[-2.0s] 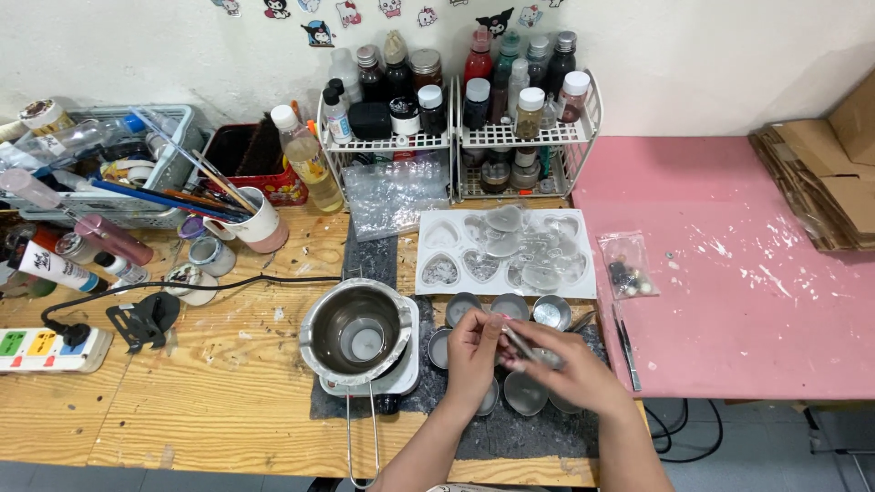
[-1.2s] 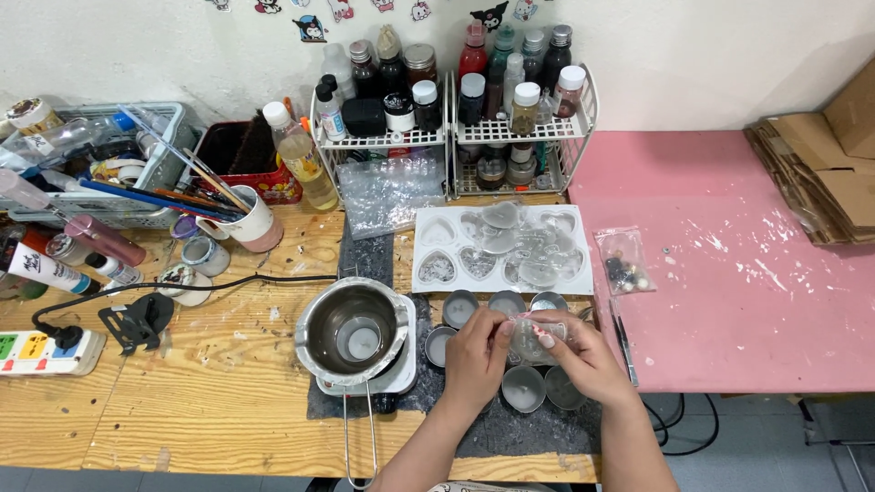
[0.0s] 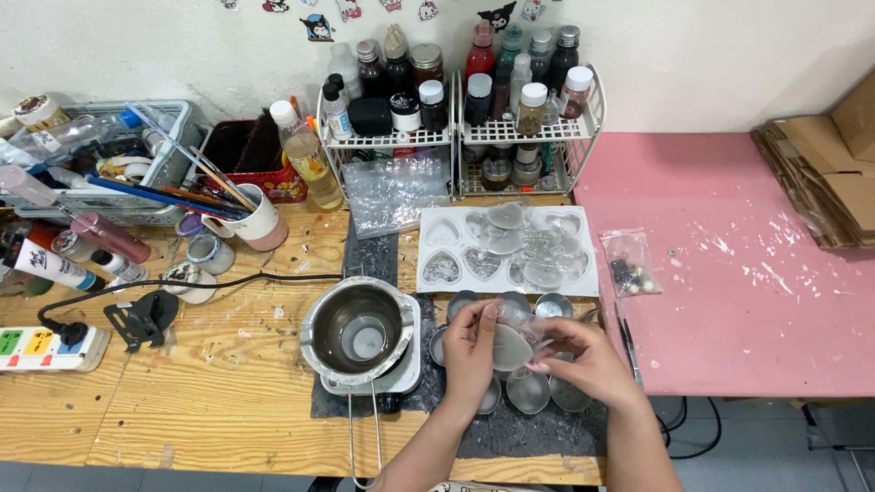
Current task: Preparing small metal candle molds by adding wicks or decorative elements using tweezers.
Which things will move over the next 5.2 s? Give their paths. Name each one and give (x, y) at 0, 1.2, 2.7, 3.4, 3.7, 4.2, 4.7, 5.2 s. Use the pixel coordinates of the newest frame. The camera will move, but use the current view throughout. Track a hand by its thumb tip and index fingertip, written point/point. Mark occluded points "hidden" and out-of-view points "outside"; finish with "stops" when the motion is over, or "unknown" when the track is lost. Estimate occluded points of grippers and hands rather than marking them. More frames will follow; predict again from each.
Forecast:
gray heart-shaped wax piece: (510, 347) (558, 348) (570, 342) (558, 347) (581, 348) (577, 354) (567, 350) (567, 348)
clear plastic wrapper bag: (518, 338) (547, 346) (566, 339) (555, 344) (572, 348) (577, 357) (567, 353) (567, 349)
left hand: (492, 311)/(502, 305) (501, 314)/(510, 313) (542, 346)/(545, 331) (525, 332)/(538, 333) (517, 332)/(541, 346) (554, 366)/(556, 352) (550, 354)/(552, 336) (551, 345)/(556, 339)
right hand: (539, 363)/(531, 328) (568, 321)/(565, 307) (588, 311)/(593, 301) (587, 331)/(573, 336) (607, 331)/(597, 327) (596, 339)/(589, 327) (588, 337)/(586, 327) (598, 332)/(595, 329)

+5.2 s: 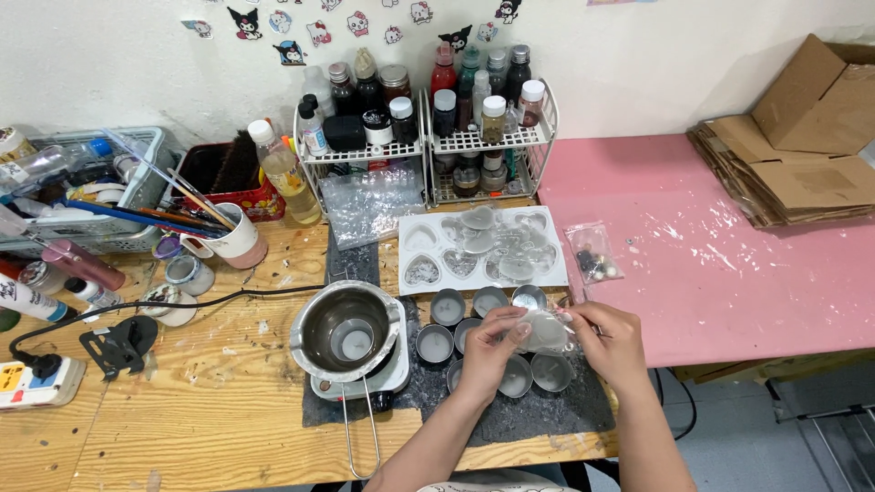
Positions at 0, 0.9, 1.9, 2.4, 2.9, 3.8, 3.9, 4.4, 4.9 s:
gray heart-shaped wax piece: (541, 331) (544, 332) (535, 324) (546, 326) (541, 320) (512, 317) (514, 323) (346, 310) (346, 323)
clear plastic wrapper bag: (541, 332) (540, 336) (543, 319) (553, 312) (658, 284) (579, 327) (577, 326) (564, 323) (564, 323)
left hand: (527, 330)/(531, 324) (541, 346)/(532, 326) (524, 322)/(532, 326) (548, 345)/(550, 335) (539, 337)/(542, 328) (504, 330)/(511, 328) (506, 336)/(512, 333) (502, 388)/(511, 364) (491, 378)/(501, 368)
right hand: (567, 313)/(564, 310) (563, 311)/(565, 310) (571, 321)/(570, 328) (578, 311)/(579, 322) (718, 294)/(696, 307) (576, 283)/(569, 279) (542, 328)/(532, 323) (360, 306)/(355, 294) (350, 316)/(352, 303)

